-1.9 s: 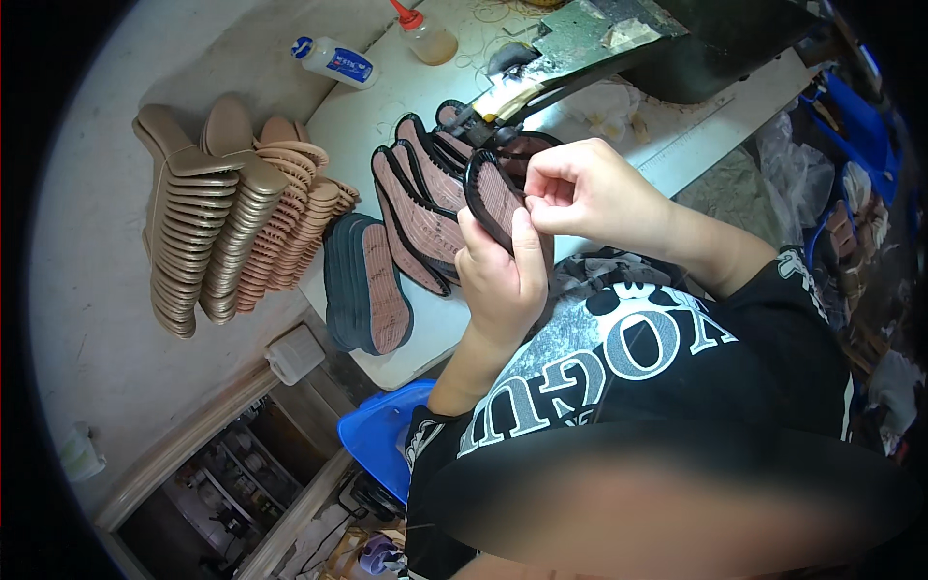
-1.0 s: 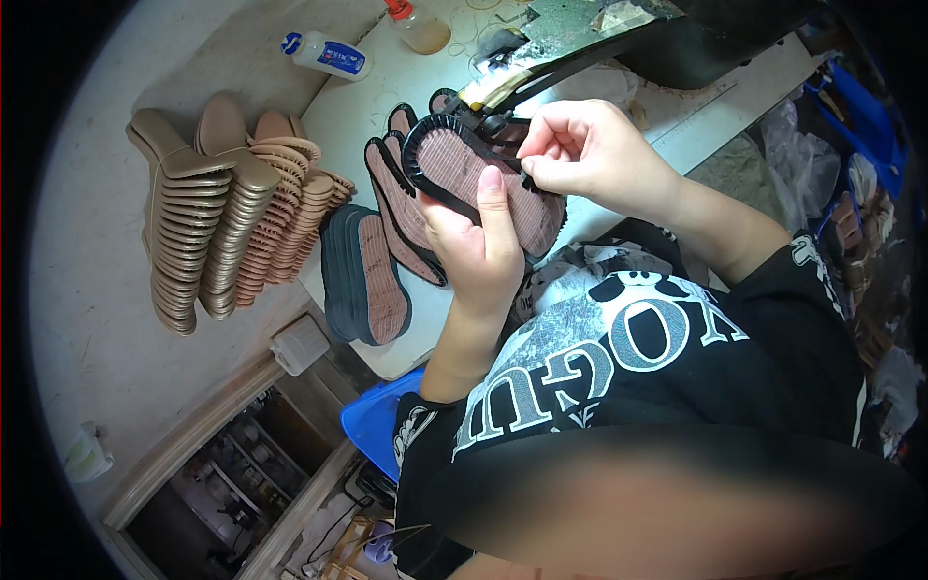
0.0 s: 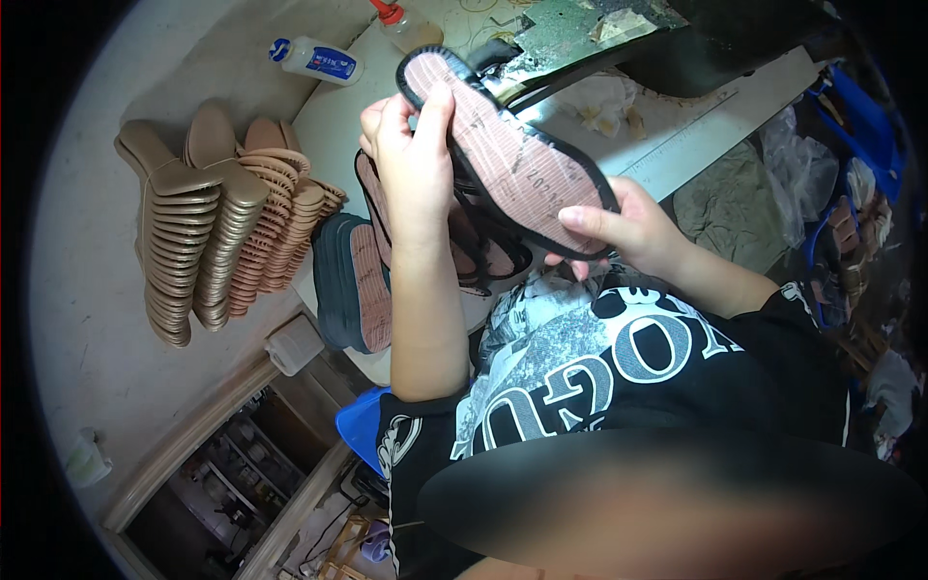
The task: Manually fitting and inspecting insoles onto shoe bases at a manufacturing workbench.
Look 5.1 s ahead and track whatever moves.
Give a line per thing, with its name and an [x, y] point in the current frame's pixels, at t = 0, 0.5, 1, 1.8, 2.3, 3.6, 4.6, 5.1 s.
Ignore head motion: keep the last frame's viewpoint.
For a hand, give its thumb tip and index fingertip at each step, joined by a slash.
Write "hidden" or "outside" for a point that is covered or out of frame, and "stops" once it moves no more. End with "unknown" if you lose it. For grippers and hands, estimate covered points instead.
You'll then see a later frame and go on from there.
pink insole with black leather cover: [510, 159] [446, 139] [417, 207] [412, 229] [396, 228] [406, 251] [388, 226] [388, 226]
left hand: [443, 93]/[434, 99] [363, 85]/[368, 80] [341, 191]/[362, 150] [321, 243]/[374, 203] [366, 223]/[370, 200] [372, 259]/[372, 231] [397, 294]/[354, 286] [389, 292]/[360, 293]
right hand: [569, 220]/[552, 228] [496, 175]/[489, 187] [520, 272]/[466, 189] [517, 252]/[488, 221] [530, 228]/[491, 220] [529, 306]/[485, 250] [571, 251]/[568, 243] [579, 248]/[589, 250]

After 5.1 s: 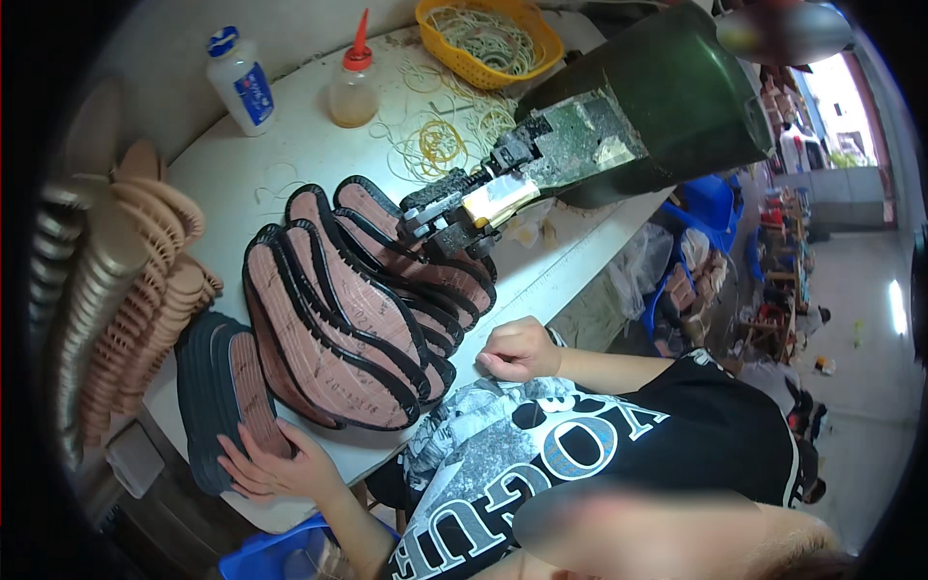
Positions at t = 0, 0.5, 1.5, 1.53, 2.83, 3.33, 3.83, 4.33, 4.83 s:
pink insole with black leather cover: [255, 391] [255, 391] [400, 319] [401, 319] [436, 207] [437, 188] [408, 189] [393, 208] [407, 296]
left hand: [272, 424]/[237, 425] [273, 423]/[236, 429] [463, 440]/[351, 366] [455, 439]/[355, 360] [423, 146]/[358, 154] [403, 112]/[346, 129] [401, 95]/[338, 57] [427, 193]/[391, 182] [440, 216]/[391, 240]
right hand: [485, 360]/[494, 361] [485, 361]/[493, 363] [483, 419]/[447, 374] [490, 412]/[458, 374] [542, 278]/[504, 271] [519, 285]/[485, 298] [487, 235]/[438, 250] [498, 201]/[439, 239] [496, 200]/[457, 219]

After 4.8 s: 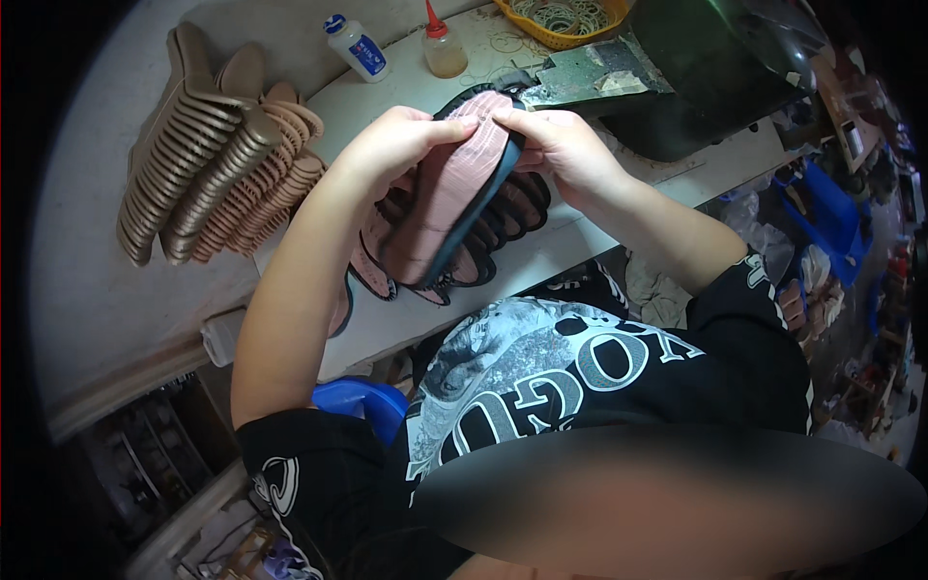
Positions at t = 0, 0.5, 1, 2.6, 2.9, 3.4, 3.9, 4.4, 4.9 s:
pink insole with black leather cover: [455, 188] [512, 177] [506, 145] [476, 196] [537, 169] [476, 149] [370, 240] stops
pink insole with black leather cover: [341, 307] [341, 307] [341, 307] [341, 307] [341, 307] [341, 307] [341, 307] [291, 243] [293, 251]
pink insole with black leather cover: hidden hidden hidden hidden hidden hidden hidden [304, 217] [304, 253]
left hand: [471, 127]/[447, 148] [502, 135]/[479, 161] [482, 90]/[452, 125] [487, 113]/[467, 142] [491, 101]/[460, 149] [438, 70]/[432, 108] [350, 289]/[304, 270] [333, 262]/[290, 273] [343, 264]/[276, 268]
right hand: [505, 113]/[487, 131] [513, 140]/[505, 153] [532, 204]/[518, 217] [519, 109]/[503, 130] [565, 180]/[548, 198] [506, 171]/[492, 188] [431, 266]/[421, 225] [442, 285]/[438, 269] [462, 284]/[456, 265]

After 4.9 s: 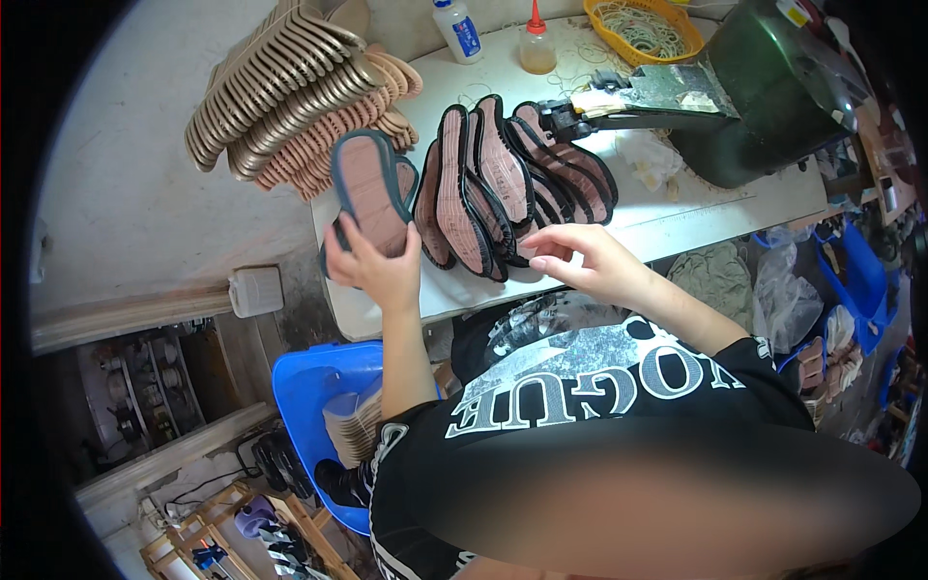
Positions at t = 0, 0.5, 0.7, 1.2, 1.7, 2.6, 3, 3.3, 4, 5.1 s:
pink insole with black leather cover: [371, 196] [517, 200] [569, 212] [573, 170] [577, 129] [577, 102] [562, 97] [545, 105] [580, 170] [582, 106]
left hand: [409, 227]/[341, 214] [514, 189]/[496, 159] [558, 191]/[558, 164] [583, 168]/[560, 140] [550, 75]/[519, 77] [566, 100]/[568, 77] [557, 92]/[540, 80] [557, 92]/[533, 87] [587, 98]/[550, 135] [554, 56]/[513, 66]
right hand: [538, 264]/[532, 247] [554, 263]/[535, 243] [599, 223]/[556, 235] [572, 207]/[567, 217] [600, 169]/[579, 165] [587, 116]/[560, 122] [596, 98]/[565, 110] [590, 97]/[562, 104] [585, 151]/[575, 151] [596, 130]/[580, 143]

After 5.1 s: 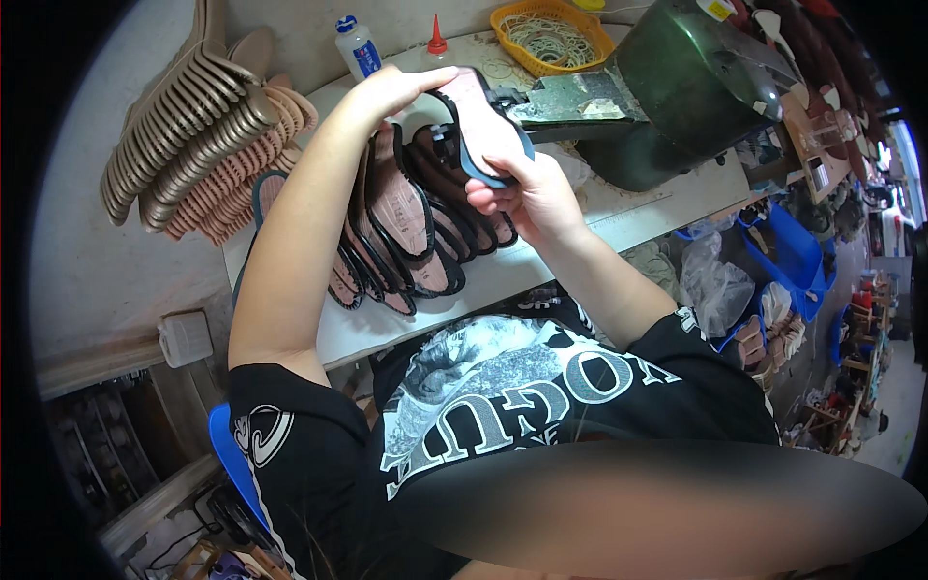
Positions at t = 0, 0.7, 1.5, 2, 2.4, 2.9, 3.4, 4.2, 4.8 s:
pink insole with black leather cover: [481, 128] [470, 128] [406, 189] [527, 180] [514, 153] [441, 215] [404, 262] [414, 251] [377, 211]
left hand: [457, 76]/[417, 89] [469, 120]/[444, 98] [468, 127]/[439, 139] [482, 118]/[458, 152] [472, 90]/[448, 122] [404, 148]/[435, 146] [361, 212]/[417, 200] [395, 247]/[419, 203] [335, 280]/[334, 292]
right hand: [497, 150]/[482, 165] [499, 133]/[469, 145] [502, 119]/[479, 128] [531, 167]/[512, 184] [545, 158]/[522, 170] [478, 264]/[462, 262] [450, 319]/[439, 313] [449, 318]/[433, 275] [400, 245]/[389, 175]

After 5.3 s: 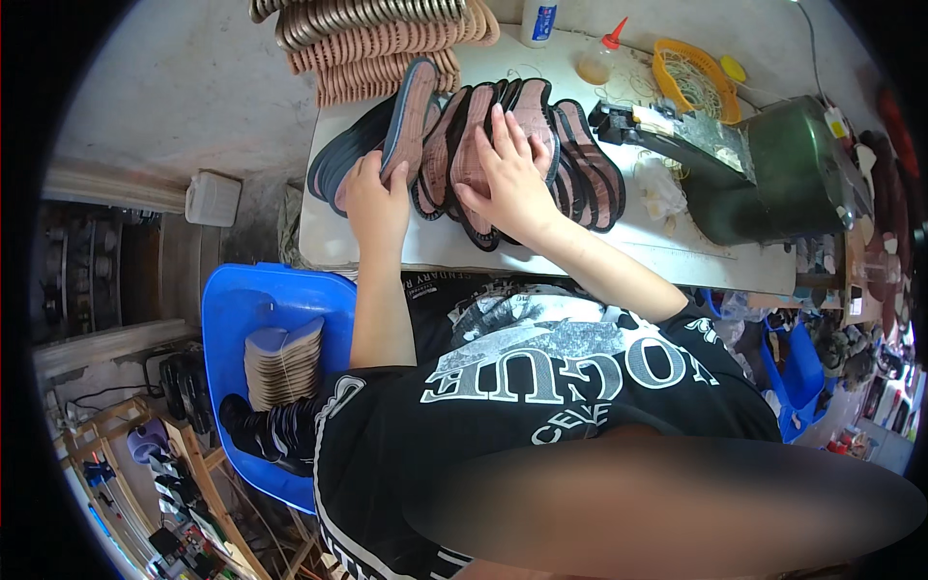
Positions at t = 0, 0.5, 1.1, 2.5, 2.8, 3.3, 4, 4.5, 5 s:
pink insole with black leather cover: [410, 123] [544, 142] [601, 172] [611, 127] [611, 122] [621, 105] [575, 127] [641, 181] [636, 148]
left hand: [408, 167]/[379, 155] [510, 154]/[511, 143] [599, 165]/[596, 151] [617, 71]/[581, 74] [635, 95]/[623, 50] [624, 107]/[619, 100] [610, 110]/[582, 113] [631, 129]/[586, 152] [614, 107]/[577, 108]
right hand: [466, 190]/[485, 132] [556, 193]/[535, 168] [616, 199]/[602, 216] [646, 161]/[621, 152] [643, 141]/[619, 132] [655, 133]/[622, 132] [650, 126]/[622, 129] [644, 179]/[624, 175] [638, 191]/[616, 195]

